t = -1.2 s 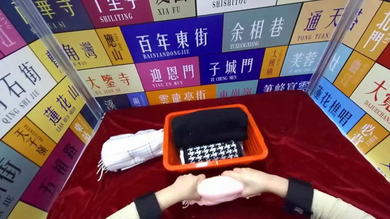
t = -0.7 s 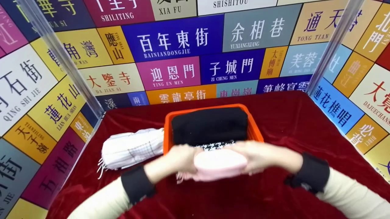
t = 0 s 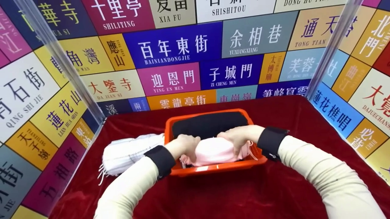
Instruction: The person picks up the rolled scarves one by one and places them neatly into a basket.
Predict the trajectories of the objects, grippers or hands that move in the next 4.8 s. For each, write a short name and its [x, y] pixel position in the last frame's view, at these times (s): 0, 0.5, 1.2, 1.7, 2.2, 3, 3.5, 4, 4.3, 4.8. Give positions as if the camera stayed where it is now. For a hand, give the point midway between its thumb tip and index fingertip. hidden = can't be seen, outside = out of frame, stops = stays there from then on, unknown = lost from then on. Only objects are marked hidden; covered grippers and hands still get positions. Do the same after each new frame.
rolled white plaid scarf: [132, 153] [132, 153] [132, 153] [133, 153] [134, 152] [134, 152] [134, 153] [129, 149] [123, 136] [137, 121]
left hand: [199, 149] [201, 153] [184, 145] [134, 149] [143, 144] [146, 146] [145, 147] [137, 142] [129, 132] [144, 119]
right hand: [229, 146] [231, 151] [235, 136] [268, 147] [289, 155] [283, 154] [287, 154] [290, 154] stops

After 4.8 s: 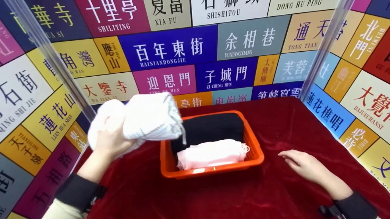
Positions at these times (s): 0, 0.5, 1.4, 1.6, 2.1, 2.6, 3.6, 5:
rolled white plaid scarf: [133, 123] [187, 175] [225, 199] [228, 198] [226, 201] [225, 201] [222, 196] [209, 137]
left hand: [140, 122] [180, 164] [226, 186] [229, 186] [224, 192] [203, 196] [199, 187] [188, 133]
right hand: [285, 155] [286, 157] [264, 163] [250, 173] [241, 187] [246, 186] [246, 181] [232, 127]

